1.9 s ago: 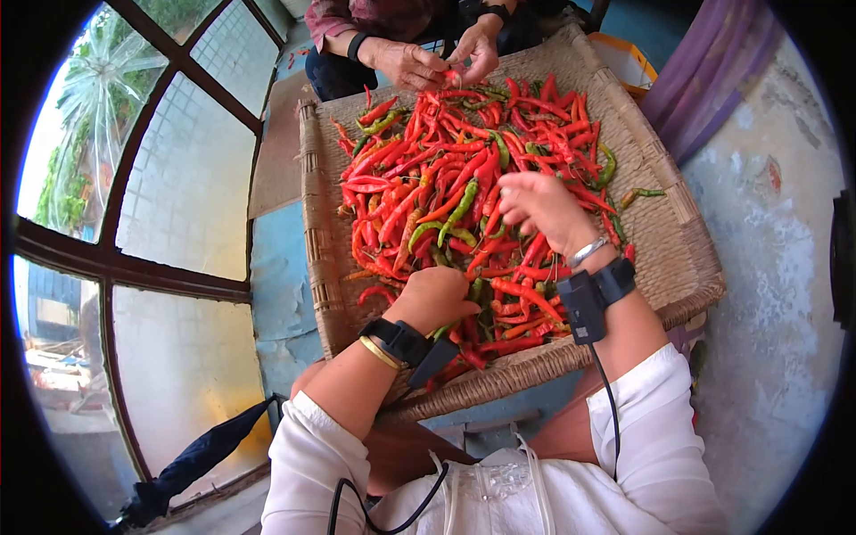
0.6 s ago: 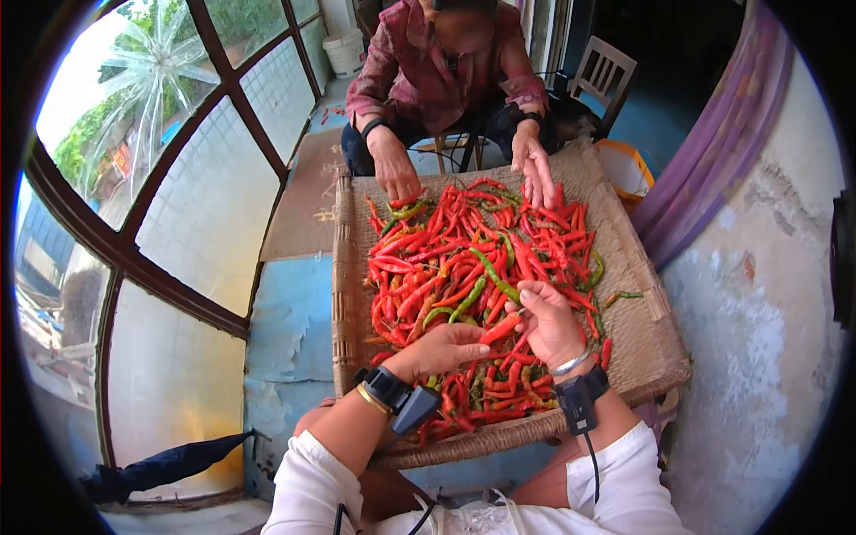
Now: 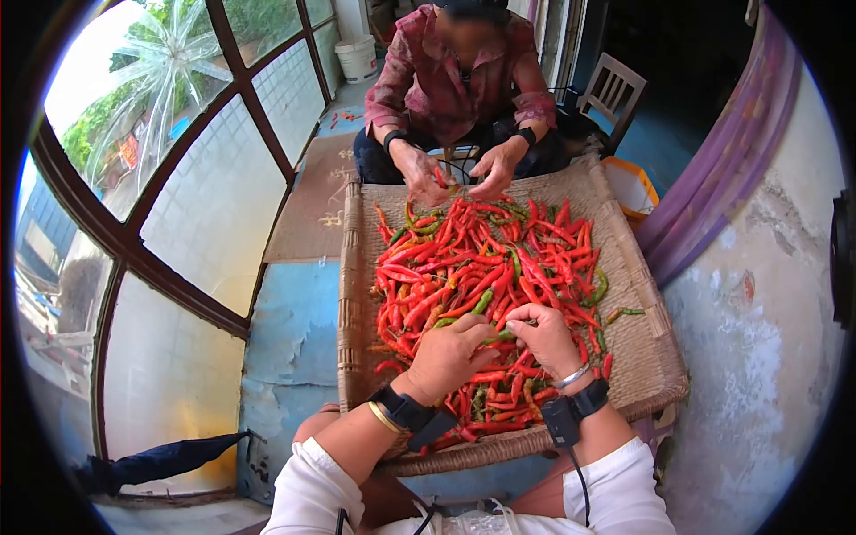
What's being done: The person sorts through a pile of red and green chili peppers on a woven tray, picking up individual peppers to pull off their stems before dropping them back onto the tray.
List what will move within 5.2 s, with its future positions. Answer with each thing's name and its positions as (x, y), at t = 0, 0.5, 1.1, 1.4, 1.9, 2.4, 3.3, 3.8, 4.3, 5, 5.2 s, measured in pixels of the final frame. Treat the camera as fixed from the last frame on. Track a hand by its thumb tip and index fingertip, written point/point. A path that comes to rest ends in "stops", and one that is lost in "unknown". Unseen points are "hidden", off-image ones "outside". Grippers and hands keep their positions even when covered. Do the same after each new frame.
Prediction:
long green chili pepper: (504, 334) (508, 223) (525, 269) (525, 269) (525, 269) (525, 269) hidden hidden hidden hidden hidden
thick green chili pepper: (481, 302) (481, 302) (481, 302) (481, 302) (481, 302) (481, 302) (519, 243) (521, 234) (521, 234) hidden hidden
red chili pepper: hidden hidden hidden (492, 342) (515, 216) hidden hidden hidden hidden hidden hidden
orange-red chili pepper: hidden hidden hidden hidden hidden hidden hidden (462, 319) (507, 328) hidden hidden
curved yellow-green chili pepper: hidden hidden hidden hidden hidden hidden (471, 332) (471, 332) (466, 355) (480, 315) (498, 312)
left hand: (497, 352)/(494, 338) (476, 376)/(469, 366) (475, 381)/(472, 374) (475, 353)/(473, 345) (465, 356)/(460, 350) (456, 336)/(451, 326) (452, 325)/(448, 313) (458, 328)/(456, 317) (452, 356)/(453, 346) (458, 322)/(458, 313) (448, 333)/(443, 322)
right hand: (512, 321)/(509, 317) (554, 264)/(551, 249) (485, 357)/(485, 344) (491, 348)/(483, 341) (556, 267)/(547, 257) (479, 343)/(476, 330) (548, 272)/(537, 268) (495, 314)/(487, 324) (516, 302)/(515, 305) (493, 318)/(487, 323) (515, 310)/(513, 316)

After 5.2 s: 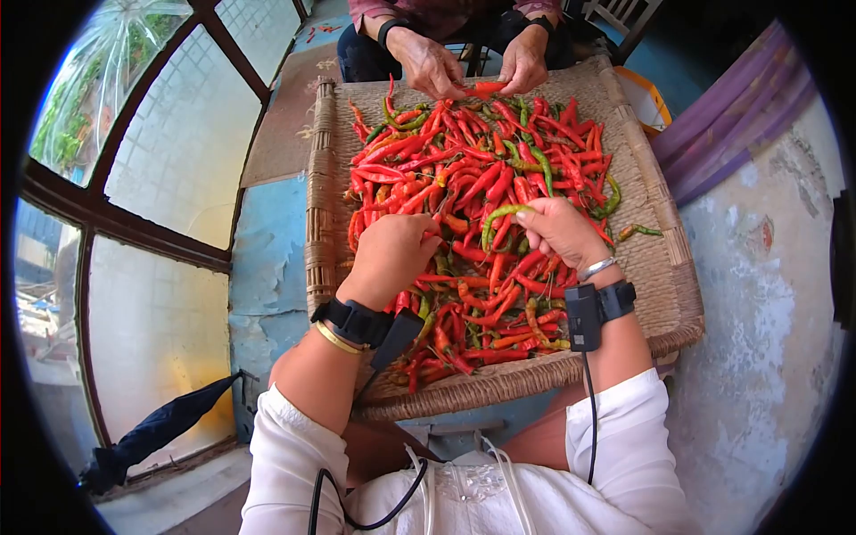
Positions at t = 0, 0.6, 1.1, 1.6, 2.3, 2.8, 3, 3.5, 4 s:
small green chili pepper: hidden hidden hidden hidden (493, 251) (488, 252) (487, 233) (434, 146) hidden
left hand: (436, 243)/(430, 229) (424, 245)/(420, 229) (454, 260)/(454, 246) (466, 261)/(461, 248) (479, 252)/(477, 250) (470, 232)/(472, 223) (477, 248)/(478, 231) (412, 160)/(432, 173) (461, 257)/(469, 237)
right hand: (518, 215)/(515, 223) (517, 237)/(501, 224) (509, 230)/(506, 225) (511, 232)/(508, 228) (506, 203)/(501, 208) (499, 251)/(501, 242) (489, 235)/(486, 235) (509, 215)/(503, 222) (515, 251)/(514, 250)

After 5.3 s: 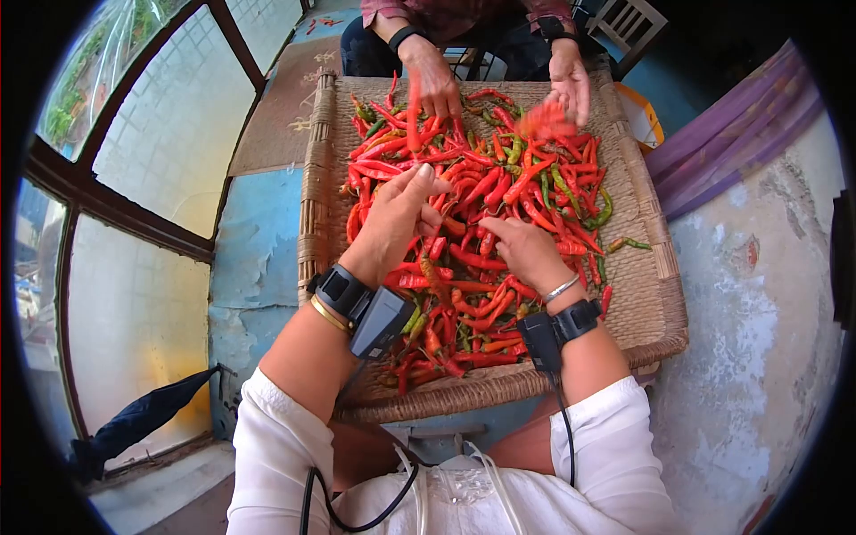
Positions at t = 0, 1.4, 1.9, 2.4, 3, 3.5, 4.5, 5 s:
left hand: (436, 174)/(447, 179) (454, 278)/(457, 262) (444, 305)/(441, 298) (499, 275)/(486, 275) (479, 248)/(485, 259) (488, 272)/(484, 287) (472, 280)/(468, 272) (474, 250)/(474, 223)
right hand: (502, 239)/(488, 220) (547, 194)/(553, 178) (534, 228)/(535, 212) (491, 255)/(488, 228) (495, 235)/(477, 242) (501, 223)/(495, 217) (507, 245)/(505, 220) (497, 235)/(499, 231)

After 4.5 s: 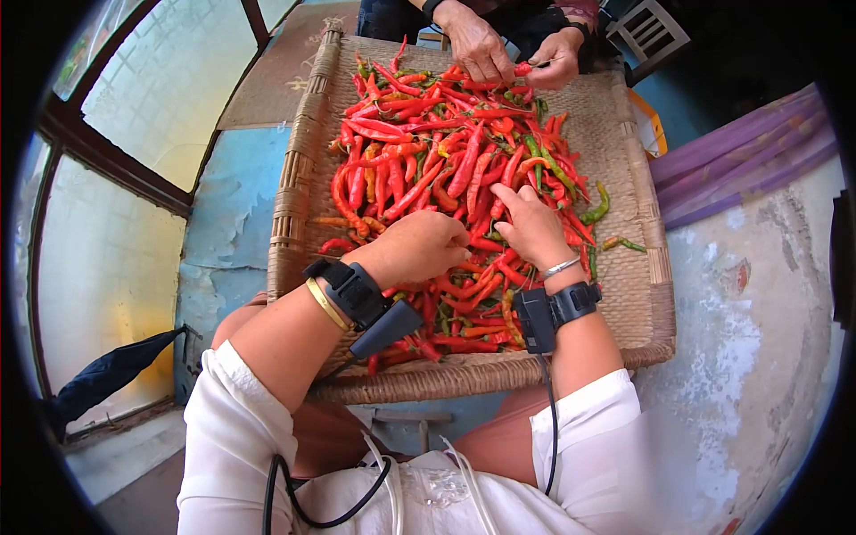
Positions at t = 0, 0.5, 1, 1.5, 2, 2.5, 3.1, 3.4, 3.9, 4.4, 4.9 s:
red chili pepper: hidden (488, 204) (485, 233) hidden hidden hidden hidden hidden hidden hidden hidden
red chili pepper: hidden hidden hidden hidden hidden hidden (475, 207) (504, 227) (480, 216) hidden hidden
left hand: (461, 257)/(458, 248) (468, 224)/(471, 195) (486, 247)/(481, 255) (476, 255)/(472, 253) (485, 251)/(473, 260) (469, 235)/(466, 226) (486, 226)/(489, 202) (482, 238)/(483, 248) (483, 221)/(492, 228) (481, 243)/(478, 243) (446, 219)/(450, 184)
right hand: (501, 225)/(502, 199) (494, 211)/(497, 208) (484, 213)/(483, 219) (528, 208)/(520, 190) (489, 214)/(489, 223) (493, 203)/(484, 173) (491, 206)/(483, 212) (519, 184)/(509, 195) (485, 201)/(477, 206) (601, 151)/(582, 153) (477, 223)/(461, 204)

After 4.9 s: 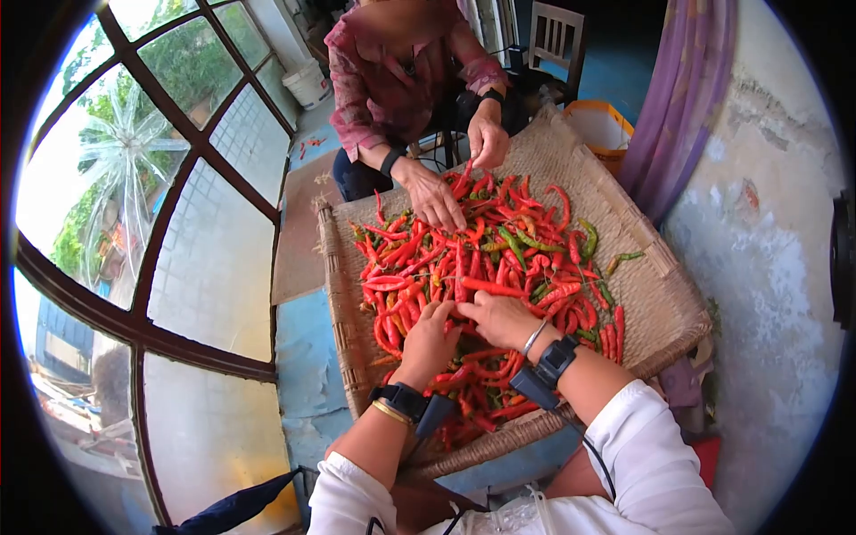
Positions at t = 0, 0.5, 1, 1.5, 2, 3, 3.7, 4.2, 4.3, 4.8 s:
large red chili pepper: hidden hidden hidden hidden hidden hidden (498, 300) (524, 272) (498, 293) (499, 302)
left hand: (456, 328)/(448, 302) (461, 325)/(457, 300) (462, 323)/(450, 297) (457, 318)/(459, 309) (464, 321)/(453, 295) (467, 323)/(469, 318) (492, 345)/(490, 325) (470, 319)/(466, 308) (477, 321)/(480, 313) (481, 335)/(481, 335)
right hand: (481, 319)/(464, 311) (469, 311)/(469, 288) (464, 310)/(457, 301) (460, 306)/(458, 315) (468, 301)/(476, 294) (469, 284)/(465, 276) (481, 318)/(489, 325) (526, 240)/(518, 247) (490, 276)/(483, 285) (488, 292)/(497, 301)

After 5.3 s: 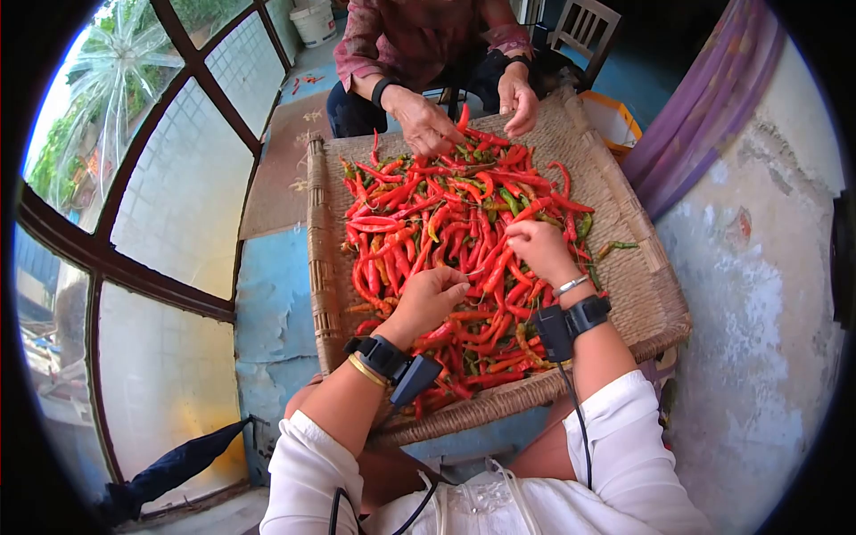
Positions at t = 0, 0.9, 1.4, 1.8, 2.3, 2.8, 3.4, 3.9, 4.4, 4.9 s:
red chili pepper: hidden hidden hidden (499, 283) (505, 219) hidden hidden hidden hidden hidden
red chili pepper: hidden hidden hidden hidden hidden hidden (482, 286) (484, 294) (523, 216) hidden
left hand: (464, 287)/(463, 286) (469, 283)/(447, 247) (469, 283)/(465, 265) (479, 292)/(474, 274) (482, 304)/(478, 301) (478, 305)/(475, 296) (469, 283)/(453, 256) (477, 295)/(481, 287) (455, 271)/(456, 263) (454, 291)/(455, 266)
right hand: (510, 240)/(508, 233) (475, 297)/(479, 301) (527, 255)/(527, 248) (502, 253)/(507, 254) (558, 191)/(549, 191) (505, 262)/(501, 261) (497, 284)/(498, 284) (493, 298)/(494, 301) (543, 207)/(534, 201) (469, 282)/(469, 279)

